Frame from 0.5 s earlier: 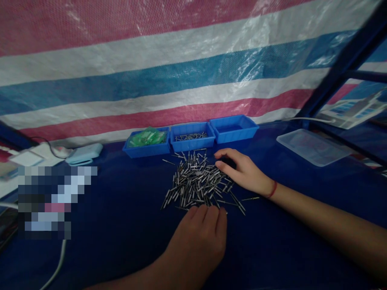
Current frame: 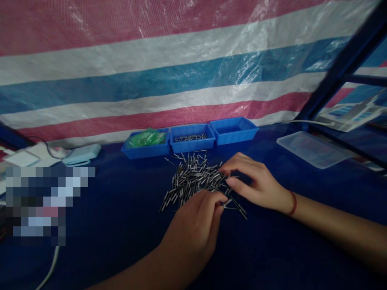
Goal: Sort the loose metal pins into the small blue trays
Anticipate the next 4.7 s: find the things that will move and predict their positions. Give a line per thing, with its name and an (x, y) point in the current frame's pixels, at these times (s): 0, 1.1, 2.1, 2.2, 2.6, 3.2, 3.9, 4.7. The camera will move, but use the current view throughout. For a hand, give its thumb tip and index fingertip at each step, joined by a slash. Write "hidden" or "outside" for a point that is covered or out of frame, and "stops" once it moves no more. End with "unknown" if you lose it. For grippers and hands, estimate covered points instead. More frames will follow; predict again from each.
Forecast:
metal pin: (224, 203) (217, 189) (216, 179) (217, 180) (214, 183) hidden hidden hidden
metal pin: (171, 162) (171, 162) (171, 162) (171, 162) (171, 162) (171, 162) (168, 162) (211, 179)
left hand: (219, 209)/(226, 203) (211, 188)/(215, 187) (207, 182)/(209, 180) (206, 182)/(209, 180) (206, 181)/(210, 185) (204, 181)/(205, 172) (162, 161)/(172, 157) (209, 179)/(212, 187)
right hand: (224, 181)/(220, 176) (219, 196)/(214, 205) (223, 184)/(219, 182) (225, 185)/(220, 182) (222, 192)/(218, 189) (223, 136)/(224, 128) (225, 145)/(221, 136) (217, 184)/(211, 176)

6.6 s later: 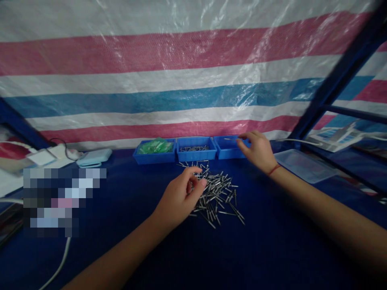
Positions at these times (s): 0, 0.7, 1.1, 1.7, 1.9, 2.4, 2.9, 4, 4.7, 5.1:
metal pin: hidden hidden (182, 169) (203, 170) (213, 179) (215, 180) (216, 182) hidden hidden hidden
left hand: (203, 181)/(202, 172) (179, 167)/(183, 163) (180, 168)/(182, 169) (199, 173)/(202, 167) (210, 181)/(214, 176) (215, 185)/(218, 184) (215, 189)/(216, 189) (180, 167)/(183, 164) (201, 180)/(204, 181) (208, 185)/(209, 181)
right hand: (239, 141)/(237, 141) (223, 168)/(219, 168) (223, 170)/(218, 171) (216, 178)/(211, 174) (218, 179)/(215, 178) (218, 184)/(217, 185) (219, 184)/(217, 185) (235, 152)/(234, 150) (212, 187)/(207, 184) (211, 190)/(206, 192)

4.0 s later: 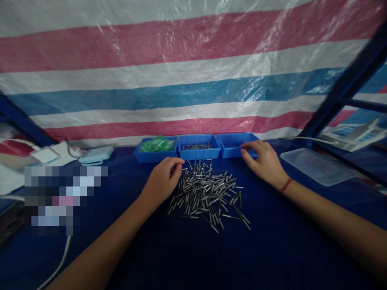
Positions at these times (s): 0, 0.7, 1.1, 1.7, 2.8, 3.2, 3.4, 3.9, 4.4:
metal pin: hidden (210, 183) (214, 186) (215, 187) (214, 185) (220, 182) (221, 160) hidden hidden
left hand: (181, 167)/(185, 164) (204, 181)/(207, 182) (211, 187)/(212, 182) (212, 187)/(214, 185) (212, 185)/(216, 182) (211, 185)/(216, 185) (209, 182)/(211, 169) (184, 170)/(188, 168) (185, 173)/(191, 171)
right hand: (241, 151)/(240, 149) (216, 189)/(211, 186) (214, 193)/(209, 195) (215, 193)/(213, 200) (216, 191)/(211, 194) (224, 188)/(221, 187) (233, 163)/(231, 165) (244, 150)/(241, 147) (230, 167)/(225, 163)

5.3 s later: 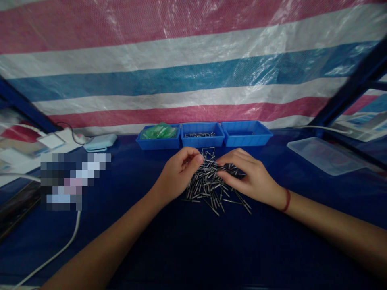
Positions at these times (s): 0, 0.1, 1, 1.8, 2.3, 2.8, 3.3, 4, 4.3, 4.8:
metal pin: (203, 158) (216, 165) (221, 169) (216, 168) (244, 130) hidden hidden hidden hidden hidden
left hand: (202, 157)/(202, 161) (210, 164)/(210, 166) (220, 175)/(221, 175) (215, 171)/(212, 167) (203, 162)/(204, 154) (184, 164)/(189, 161) (185, 165)/(188, 165) (218, 168)/(216, 172) (220, 169)/(220, 175) (223, 172)/(226, 179)
right hand: (221, 172)/(218, 166) (221, 172)/(218, 168) (223, 172)/(220, 170) (220, 171)/(216, 173) (250, 131)/(250, 130) (237, 149)/(233, 147) (233, 153)/(230, 150) (221, 172)/(216, 167) (224, 171)/(220, 169) (226, 172)/(223, 173)

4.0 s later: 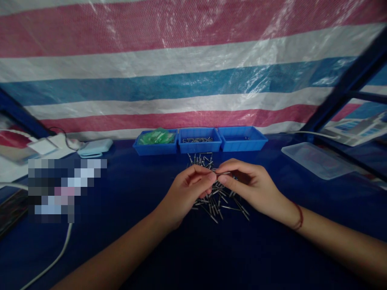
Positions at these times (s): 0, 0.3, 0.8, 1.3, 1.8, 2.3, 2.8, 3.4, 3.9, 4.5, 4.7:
metal pin: (220, 173) (218, 176) (220, 176) (212, 176) (236, 130) hidden hidden hidden hidden hidden hidden
metal pin: hidden hidden hidden hidden hidden hidden hidden (187, 170) (215, 176) (216, 178) (210, 177)
left hand: (216, 175)/(214, 179) (218, 176)/(218, 181) (221, 179)/(224, 185) (217, 180)/(213, 177) (202, 165)/(201, 161) (182, 160)/(184, 160) (187, 170)/(185, 171) (186, 170)/(186, 169) (213, 177)/(217, 178) (217, 181)/(217, 182) (213, 179)/(212, 179)
right hand: (219, 179)/(214, 174) (222, 178)/(218, 177) (224, 179)/(222, 180) (220, 179)/(216, 177) (239, 137)/(237, 138) (229, 159)/(225, 155) (227, 161)/(224, 154) (227, 163)/(223, 156) (218, 178)/(215, 174) stops

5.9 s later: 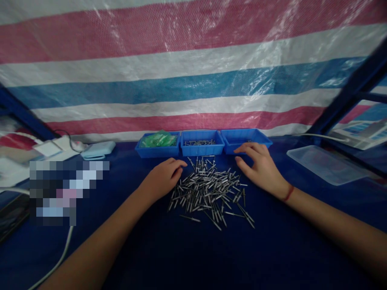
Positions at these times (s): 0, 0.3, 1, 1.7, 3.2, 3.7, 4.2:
metal pin: hidden hidden hidden (191, 172) (218, 183) (214, 183) (252, 135)
left hand: (181, 168)/(187, 166) (187, 168)/(195, 165) (191, 182)/(194, 178) (190, 175)/(191, 178) (216, 187)/(218, 186) (211, 183)/(214, 181) (213, 186)/(217, 175)
right hand: (238, 157)/(234, 153) (232, 164)/(227, 160) (231, 166)/(225, 163) (217, 173)/(211, 172) (223, 186)/(219, 182) (220, 185)/(215, 184) (255, 135)/(253, 133)

